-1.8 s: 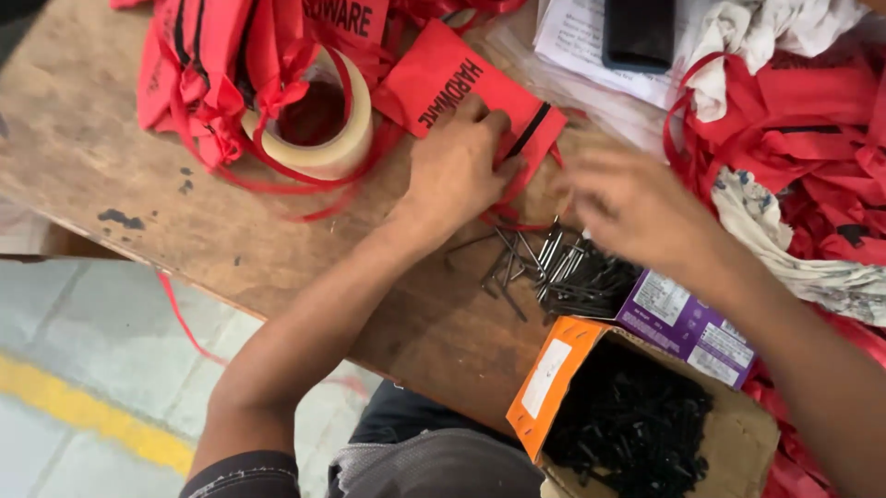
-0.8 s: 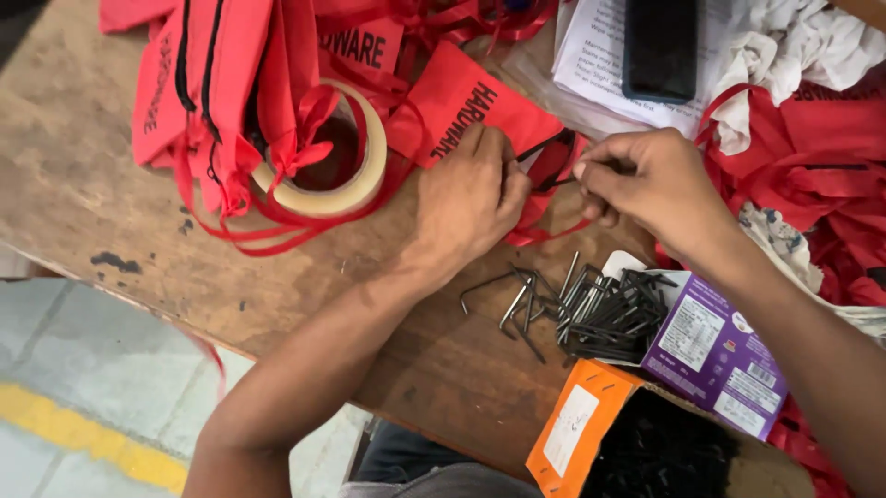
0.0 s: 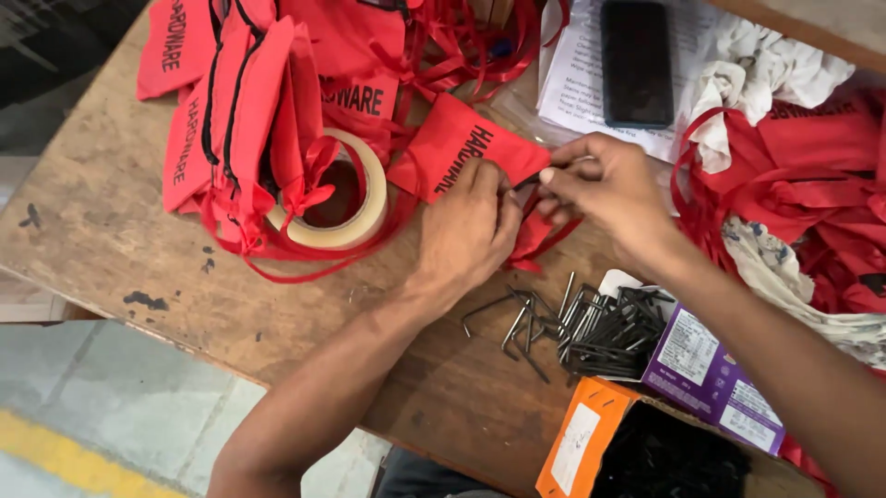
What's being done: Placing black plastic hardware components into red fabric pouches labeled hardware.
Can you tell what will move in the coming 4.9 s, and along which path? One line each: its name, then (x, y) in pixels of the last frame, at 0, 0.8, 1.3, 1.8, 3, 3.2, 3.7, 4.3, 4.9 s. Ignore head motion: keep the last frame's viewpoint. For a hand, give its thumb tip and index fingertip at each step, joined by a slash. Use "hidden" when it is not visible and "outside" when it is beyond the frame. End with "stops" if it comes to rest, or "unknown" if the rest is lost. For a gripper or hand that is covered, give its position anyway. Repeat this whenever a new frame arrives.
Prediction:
red zippered HARDWARE pouch: (473, 163) (496, 172) (489, 183) (480, 172) (473, 169) stops
left hand: (510, 195)/(498, 186) (507, 200)/(498, 192) (529, 208)/(518, 200) (525, 207)/(516, 199) (555, 215)/(598, 219) (551, 215)/(595, 218) (544, 208)/(602, 213) (548, 216)/(601, 218) (548, 216)/(603, 217)
right hand: (550, 176)/(548, 162) (626, 285)/(583, 252) outside/(620, 451) outside/(668, 475) (606, 257)/(584, 227) (608, 245)/(593, 215) (629, 245)/(625, 212) (603, 259)/(596, 231) (588, 273)/(593, 244)

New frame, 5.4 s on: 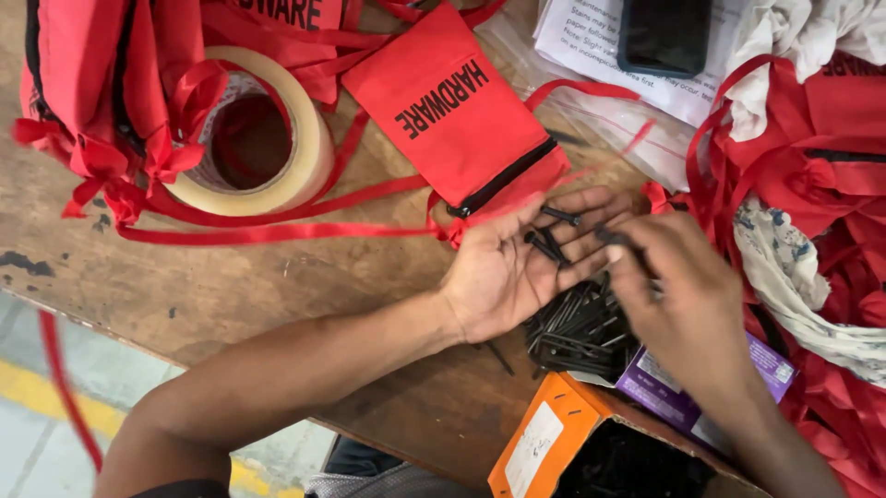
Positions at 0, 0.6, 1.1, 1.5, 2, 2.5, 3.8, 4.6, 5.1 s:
red zippered HARDWARE pouch: (453, 116) (453, 116) (453, 116) (453, 116) (453, 116) (453, 116) (461, 115) (514, 148) (512, 244)
handful of black screws: (554, 238) (558, 242) (561, 247) (556, 249) (569, 245) (637, 245) (567, 210) hidden hidden
left hand: (536, 190)/(608, 194) (542, 189)/(594, 214) (536, 180)/(616, 201) (529, 181)/(612, 200) (531, 186)/(611, 203) (606, 191)/(672, 211) (496, 191)/(482, 181) (489, 257)/(481, 237) (482, 303)/(475, 286)
right hand: (605, 258)/(614, 230) (658, 244)/(631, 229) (648, 250)/(620, 240) (626, 249)/(610, 235) (597, 257)/(604, 223) (781, 194)/(674, 192) (654, 136)/(562, 167) (732, 143)/(518, 131) (732, 365)/(680, 312)

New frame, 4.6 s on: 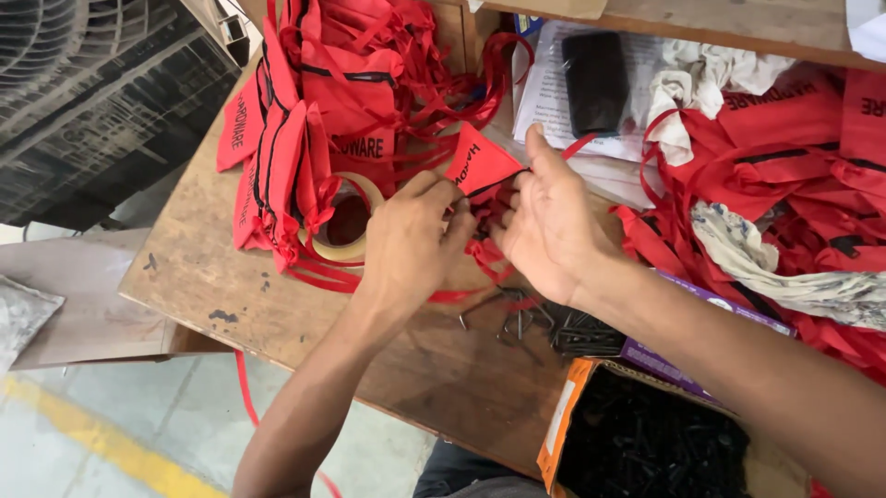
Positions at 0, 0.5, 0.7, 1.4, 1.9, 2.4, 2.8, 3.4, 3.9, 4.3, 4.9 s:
red zippered HARDWARE pouch: (482, 177) (489, 227) (493, 225) (364, 182) (267, 186) (246, 196) (246, 196) hidden hidden hidden hidden
red zippered HARDWARE pouch: hidden hidden hidden hidden hidden hidden hidden outside outside outside (441, 206)
left hand: (464, 215)/(458, 204) (464, 237)/(459, 229) (469, 237)/(465, 231) (260, 248)/(248, 199) (250, 217)/(239, 202) (215, 195)/(232, 188) (174, 251)/(209, 235) (539, 309)/(549, 293) (523, 296)/(528, 284) (518, 297)/(523, 286) (430, 275)/(430, 266)
right hand: (540, 131)/(474, 161) (608, 249)/(574, 227) (605, 256)/(585, 210) (606, 206)/(613, 149) (652, 272)/(652, 248) (750, 303)/(748, 290) (728, 496)/(704, 455) outside outside outside (514, 240)/(490, 223)

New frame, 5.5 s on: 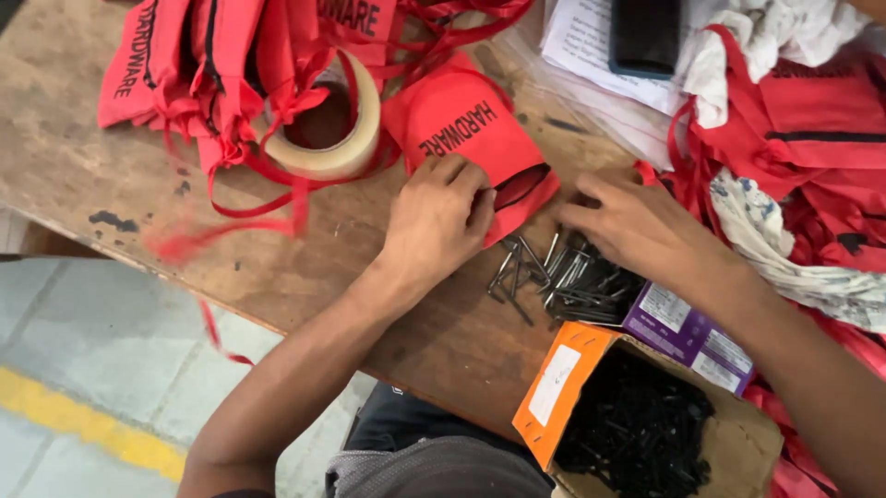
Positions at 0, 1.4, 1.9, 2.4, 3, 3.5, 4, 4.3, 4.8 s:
red zippered HARDWARE pouch: (473, 145) (468, 138) (458, 142) stops
handful of black screws: hidden hidden hidden hidden hidden hidden hidden (655, 454) (628, 243)
left hand: (488, 196)/(479, 189) (480, 171)/(464, 163) (487, 194)/(483, 180) (495, 257)/(498, 245) (508, 239)/(509, 228) (524, 248)/(528, 240) (511, 242)/(510, 235) (528, 258)/(528, 247) (616, 197)/(654, 220)
right hand: (591, 234)/(565, 216) (545, 186)/(529, 166) (556, 276)/(540, 258) (529, 272)/(542, 268) (570, 303)/(575, 286) (610, 469)/(570, 411) outside/(613, 438) (673, 489)/(662, 443) (661, 255)/(655, 214)

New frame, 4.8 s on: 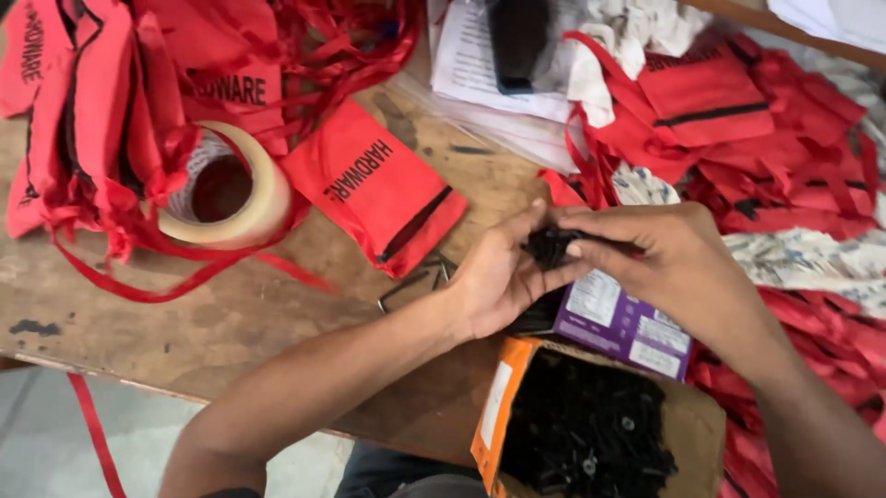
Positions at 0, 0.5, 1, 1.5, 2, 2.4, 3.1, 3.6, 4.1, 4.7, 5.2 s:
handful of black screws: (551, 246) (536, 229) (535, 231) (531, 239) (518, 232) (521, 232) (515, 230) (515, 228) (513, 236) (507, 234) (520, 238)
left hand: (535, 202)/(576, 217) (505, 189)/(564, 196) (507, 191)/(565, 199) (504, 197)/(559, 207) (498, 189)/(553, 193) (494, 186)/(552, 190) (496, 189)/(552, 192) (495, 187)/(551, 189) (495, 194)/(552, 200) (492, 190)/(552, 193) (504, 195)/(560, 195)
right hand: (578, 254)/(566, 216) (611, 189)/(605, 172) (652, 178)/(613, 176) (566, 234)/(553, 203) (674, 165)/(649, 188) (657, 188)/(615, 194) (588, 204)/(583, 193) (632, 196)/(603, 202) (563, 238)/(553, 217) (597, 210)/(577, 217) (555, 237)/(555, 236)

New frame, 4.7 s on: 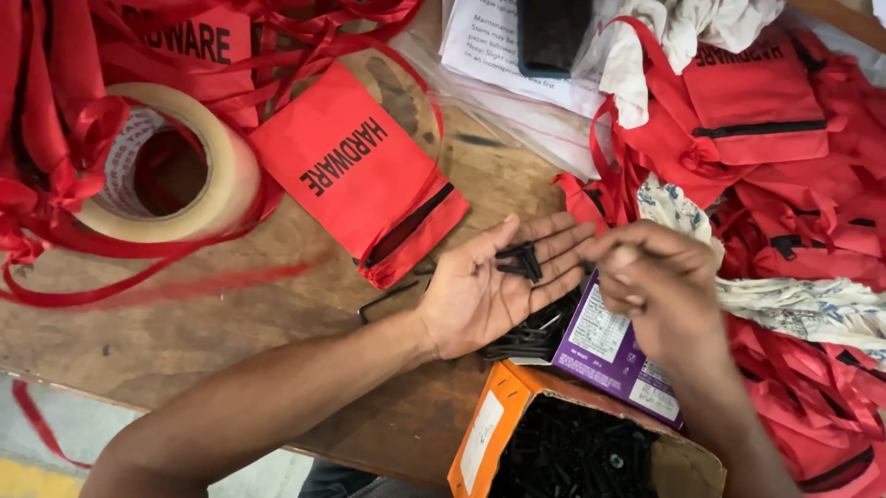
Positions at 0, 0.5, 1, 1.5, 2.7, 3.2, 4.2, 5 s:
handful of black screws: (521, 261) (535, 268) (731, 292) (675, 264) (587, 257) (578, 242) (572, 252) hidden
left hand: (510, 211)/(578, 216) (525, 221)/(590, 225) outside (612, 261)/(627, 256) (546, 187)/(637, 194) (585, 266)/(624, 186) (563, 208)/(620, 193) (741, 232)/(764, 232)
right hand: (632, 251)/(606, 254) (574, 269)/(574, 266) (744, 271)/(722, 290) (727, 228)/(675, 244) (712, 216)/(686, 181) (693, 212)/(661, 179) (659, 239)/(645, 195) (733, 233)/(685, 206)

